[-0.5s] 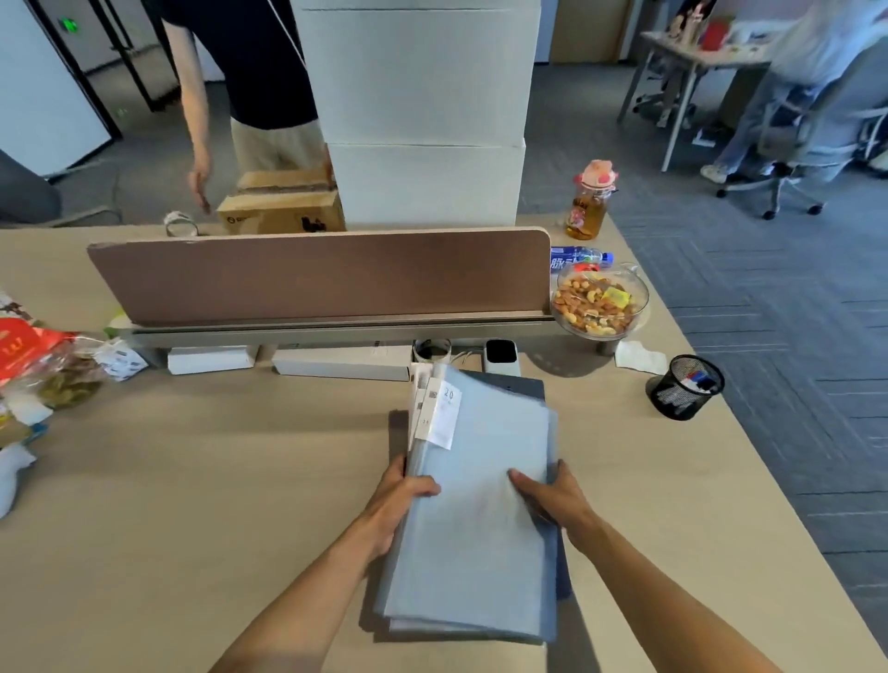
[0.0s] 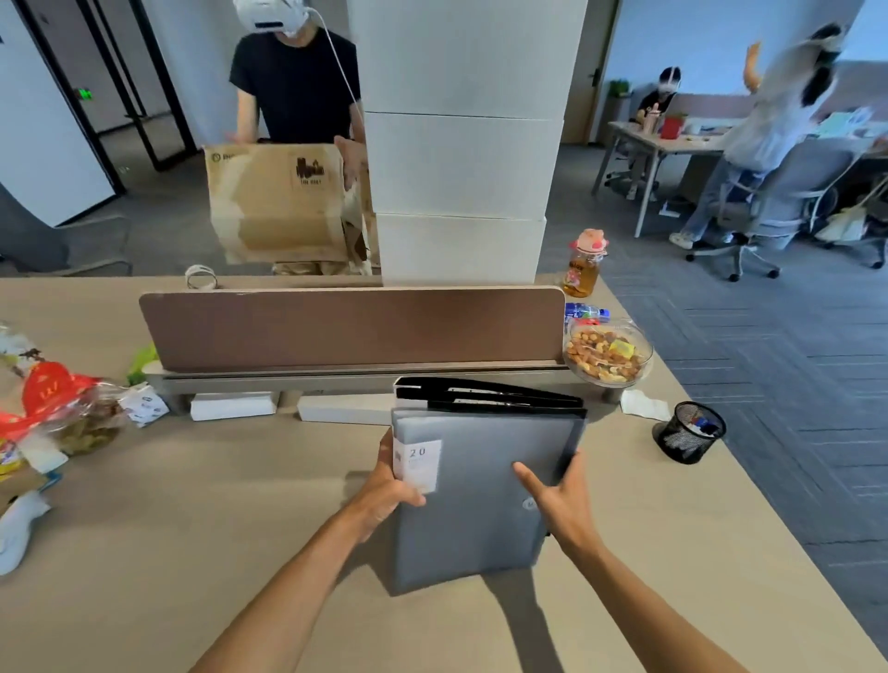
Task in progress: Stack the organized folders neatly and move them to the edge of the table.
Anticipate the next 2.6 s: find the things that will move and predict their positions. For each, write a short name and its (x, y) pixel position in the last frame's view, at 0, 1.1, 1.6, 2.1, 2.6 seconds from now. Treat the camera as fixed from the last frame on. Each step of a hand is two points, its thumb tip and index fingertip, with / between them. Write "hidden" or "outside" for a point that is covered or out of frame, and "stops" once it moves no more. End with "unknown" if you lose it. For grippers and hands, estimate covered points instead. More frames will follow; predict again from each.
stack of blue-gray folders: (476, 483) (465, 477) (535, 489) (641, 529) (631, 504)
left hand: (422, 504)/(413, 437) (423, 496)/(404, 447) (494, 485)/(465, 445) (608, 495)/(559, 452) (602, 471)/(550, 442)
right hand: (518, 466)/(550, 447) (496, 494)/(533, 481) (568, 503)/(608, 499) (668, 514)/(700, 486) (652, 485)/(682, 464)

